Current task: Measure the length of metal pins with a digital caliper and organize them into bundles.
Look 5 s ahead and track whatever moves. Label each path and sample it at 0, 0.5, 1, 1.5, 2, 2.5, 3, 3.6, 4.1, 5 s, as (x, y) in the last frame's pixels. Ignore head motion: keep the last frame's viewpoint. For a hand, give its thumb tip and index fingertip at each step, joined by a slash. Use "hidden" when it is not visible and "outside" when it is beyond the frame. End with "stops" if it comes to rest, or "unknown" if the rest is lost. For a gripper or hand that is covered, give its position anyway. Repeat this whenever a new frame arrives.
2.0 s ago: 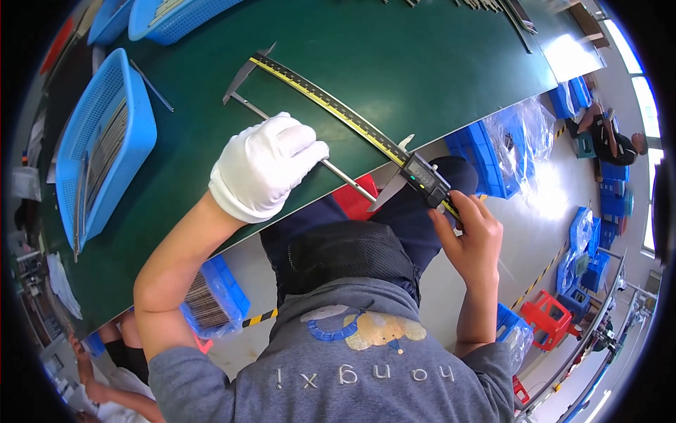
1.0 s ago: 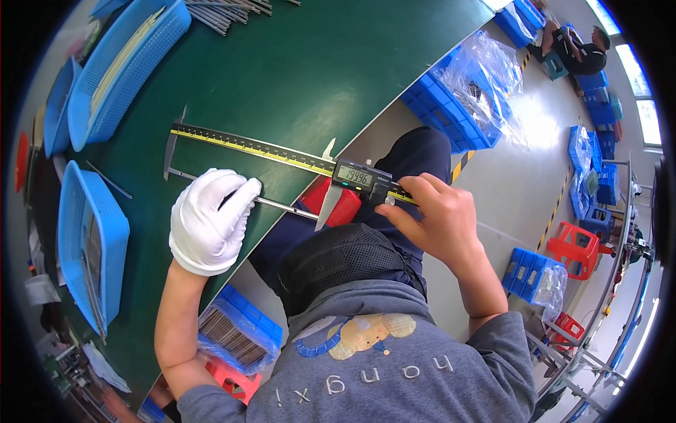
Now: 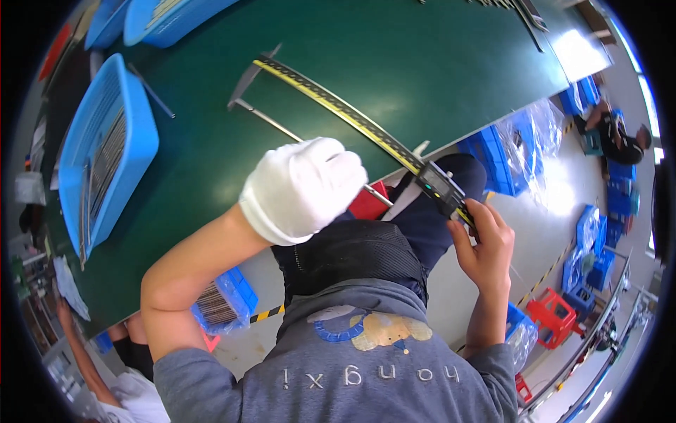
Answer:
digital caliper: (370, 129) (363, 139) (362, 141) (359, 139) (370, 127) (388, 119) (378, 124) (375, 122) (371, 123) (363, 136)
metal pin: (315, 149) (312, 155) (309, 158) (295, 162) outside hidden hidden hidden hidden hidden
metal pin: hidden hidden hidden hidden hidden hidden (93, 105) (324, 148) (320, 148) (310, 160)
left hand: (333, 190)/(355, 176) (327, 186)/(354, 166) (321, 185)/(348, 163) (334, 211)/(355, 195) outside outside/(184, 5) (115, 111)/(115, 94) (341, 179)/(357, 165) (337, 181)/(353, 165) (310, 181)/(338, 163)
right hand: (450, 221)/(465, 204) (436, 222)/(453, 209) (426, 231)/(447, 203) (426, 223)/(445, 204) (440, 216)/(456, 203) (455, 204)/(468, 192) (452, 205)/(465, 193) (452, 209)/(466, 193) (453, 215)/(467, 197) (439, 220)/(456, 206)

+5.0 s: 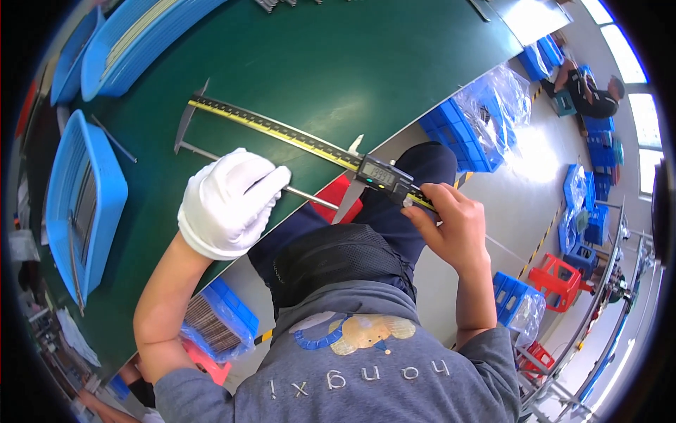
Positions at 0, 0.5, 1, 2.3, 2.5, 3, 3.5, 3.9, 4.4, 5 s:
digital caliper: (312, 144) (307, 146) (314, 140) (318, 126) (323, 126) (326, 127) (321, 134) (314, 141) (309, 149) (306, 111)
metal pin: (260, 178) (253, 184) (147, 9) hidden hidden hidden hidden hidden hidden hidden
metal pin: hidden hidden hidden (210, 166) (276, 175) (271, 168) (260, 172) (259, 176) (257, 180) (269, 118)
left hand: (266, 198)/(286, 176) (241, 186)/(244, 176) (148, 19)/(151, 13) (221, 185)/(224, 164) (294, 198)/(300, 183) (284, 194)/(297, 176) (268, 190)/(275, 177) (263, 193)/(274, 180) (260, 195)/(272, 175) (273, 131)/(319, 107)
right hand: (404, 211)/(420, 193) (398, 213)/(413, 188) (404, 206)/(419, 188) (416, 191)/(425, 171) (418, 194)/(429, 175) (421, 198)/(431, 179) (410, 202)/(427, 186) (410, 211)/(426, 194) (396, 216)/(416, 197) (376, 141)/(386, 94)

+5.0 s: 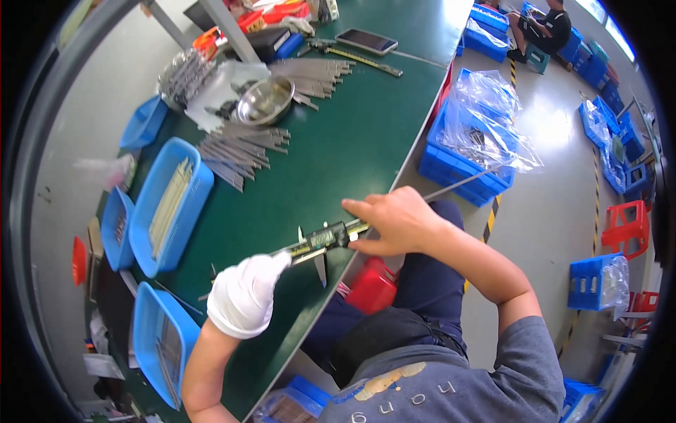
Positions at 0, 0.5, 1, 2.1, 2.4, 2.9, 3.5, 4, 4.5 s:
digital caliper: (297, 250) (290, 255) (291, 260) (315, 241) (326, 245) (326, 245) (322, 256) (318, 267) (314, 275)
metal pin: (264, 274) (305, 80) hidden hidden hidden hidden hidden hidden hidden
metal pin: hidden hidden hidden (222, 309) (301, 302) (295, 295) (287, 305) (287, 309) (284, 311)
left hand: (273, 278)/(288, 257) (313, 77)/(318, 75) (174, 155)/(174, 150) (217, 325)/(213, 311) (302, 315)/(304, 303) (300, 308)/(298, 297) (281, 316)/(284, 300) (279, 317)/(282, 303) (310, 332)/(306, 306)
right hand: (357, 248)/(351, 205) (344, 255)/(338, 213) (356, 252)/(348, 211) (407, 252)/(395, 223) (419, 264)/(413, 238) (418, 267)/(417, 244) (416, 276)/(416, 258) (408, 287)/(420, 268) (398, 299)/(411, 275)

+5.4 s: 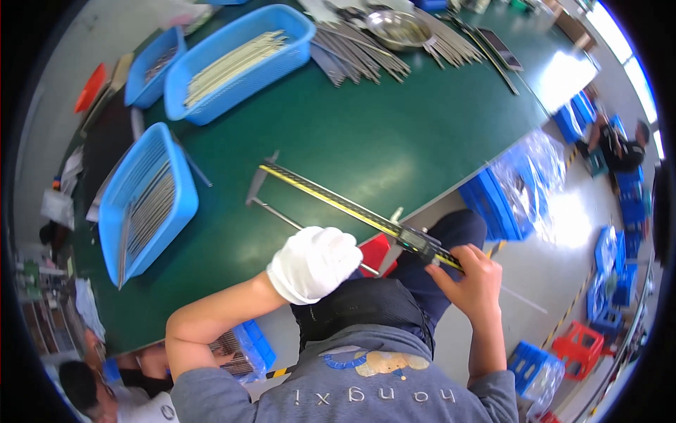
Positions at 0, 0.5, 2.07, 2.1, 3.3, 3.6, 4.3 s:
digital caliper: (359, 213) (365, 201) (353, 214) (354, 214) (362, 208) (362, 204) (365, 187)
metal pin: (317, 238) (322, 227) (309, 235) (309, 234) (245, 66) hidden hidden
left hand: (342, 266)/(350, 257) (360, 262)/(360, 256) (333, 258)/(351, 239) (333, 257)/(350, 240) (271, 55)/(270, 58) (267, 92)/(255, 70) (134, 232)/(130, 225)
right hand: (428, 267)/(451, 258) (444, 265)/(454, 247) (421, 277)/(440, 257) (421, 277)/(440, 257) (429, 267)/(447, 255) (431, 262)/(448, 249) (445, 239)/(456, 225)

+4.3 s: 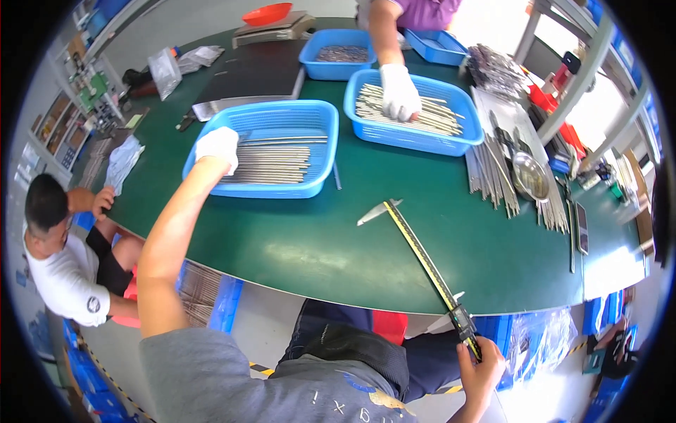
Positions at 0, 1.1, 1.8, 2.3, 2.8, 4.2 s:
digital caliper: (433, 273) (432, 274) (428, 276) (429, 281) (424, 281) (417, 278)
metal pin: hidden (400, 279) (393, 274) (392, 281) (388, 277) (381, 272)
left hand: (226, 157)/(226, 149) (394, 293)/(398, 288) (385, 282)/(396, 279) (380, 289)/(399, 284) (378, 280)/(393, 278) (373, 277)/(393, 275)
right hand: (461, 346)/(475, 341) (460, 354)/(475, 350) (455, 356)/(471, 351) (454, 364)/(469, 354) (450, 362)/(466, 355) (436, 354)/(459, 344)

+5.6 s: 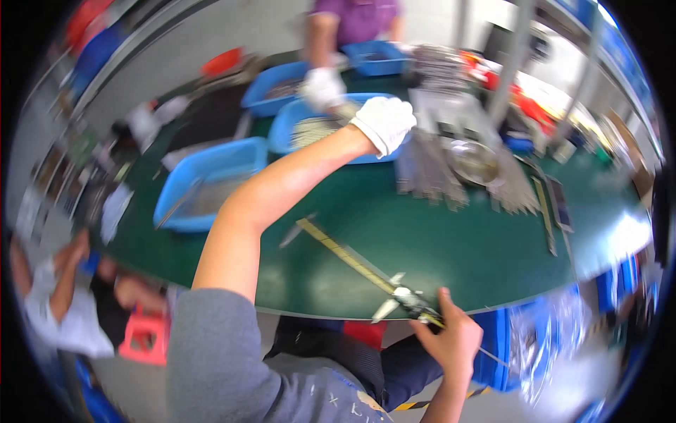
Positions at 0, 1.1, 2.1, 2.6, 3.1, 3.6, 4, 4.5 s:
digital caliper: (372, 274) (384, 287) (372, 294) (367, 297) (362, 300) (366, 299) (373, 297) (393, 290)
metal pin: hidden (325, 298) (323, 295) (319, 298) (315, 297) (316, 305) (321, 126) (326, 126)
left hand: (400, 126)/(398, 125) (316, 305)/(320, 301) (319, 303)/(318, 300) (311, 302)/(322, 299) (311, 301)/(328, 295) (320, 310)/(322, 306) (329, 130)/(330, 126) (264, 140)/(263, 140)
right hand: (415, 325)/(444, 290) (423, 362)/(440, 354) (407, 375)/(425, 365) (400, 371)/(422, 369) (393, 371)/(415, 367) (398, 370)/(419, 369) (403, 367)/(423, 365) (422, 362)/(440, 354)

